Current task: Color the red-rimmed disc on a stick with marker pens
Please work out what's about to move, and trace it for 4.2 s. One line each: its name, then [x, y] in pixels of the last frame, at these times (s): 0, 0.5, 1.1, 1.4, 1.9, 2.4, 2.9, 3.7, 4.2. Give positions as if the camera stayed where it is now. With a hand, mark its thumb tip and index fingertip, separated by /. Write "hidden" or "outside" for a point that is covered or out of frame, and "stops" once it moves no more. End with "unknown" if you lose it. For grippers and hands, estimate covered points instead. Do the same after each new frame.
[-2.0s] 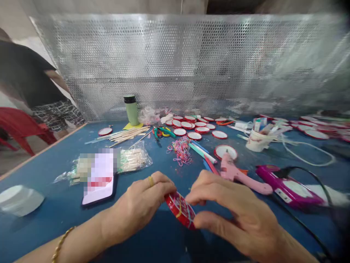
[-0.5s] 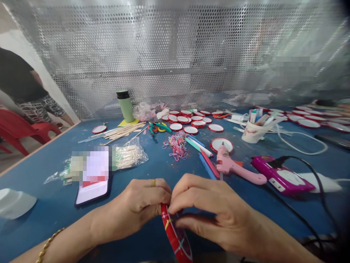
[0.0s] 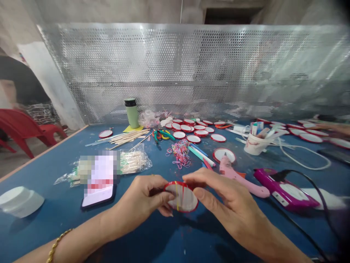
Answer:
red-rimmed white disc with rubber bands: [181, 197] [181, 203] [179, 207] [170, 186] stops
left hand: [178, 194]/[176, 200] [182, 202]/[177, 206] [177, 191]/[175, 203] [169, 176]/[167, 179] [161, 184]/[163, 190] [180, 215]/[172, 210] [178, 210]/[169, 213] [178, 217]/[170, 214] [171, 207]/[167, 209]
right hand: [194, 191]/[183, 184] [185, 185]/[179, 186] [182, 189]/[176, 189] [238, 158]/[231, 158] [203, 135]/[206, 145] [169, 119]/[171, 122] [137, 134]/[137, 130] [134, 132]/[135, 132] unknown

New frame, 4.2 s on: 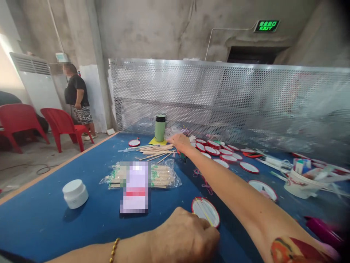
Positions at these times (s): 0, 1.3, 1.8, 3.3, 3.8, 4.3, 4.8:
wooden stick: hidden [204, 227] [208, 229] [227, 239] outside outside outside
red marker pen: [256, 212] [256, 212] [260, 221] outside outside outside outside
left hand: [210, 242]/[206, 244] [220, 219]/[211, 224] [223, 226]/[213, 230] [241, 240]/[236, 247] outside/[239, 250] outside outside

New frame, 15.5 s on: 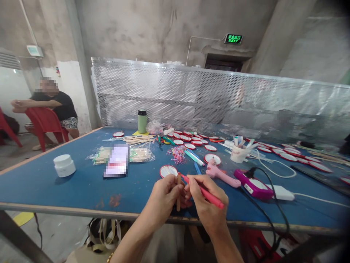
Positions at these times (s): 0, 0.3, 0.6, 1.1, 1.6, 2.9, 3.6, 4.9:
left hand: [187, 184]/[184, 189] [187, 184]/[184, 191] [187, 184]/[184, 191] [187, 184]/[185, 192] [188, 185]/[185, 192] [184, 180]/[185, 188] [186, 186]/[186, 196] [186, 185]/[186, 196]

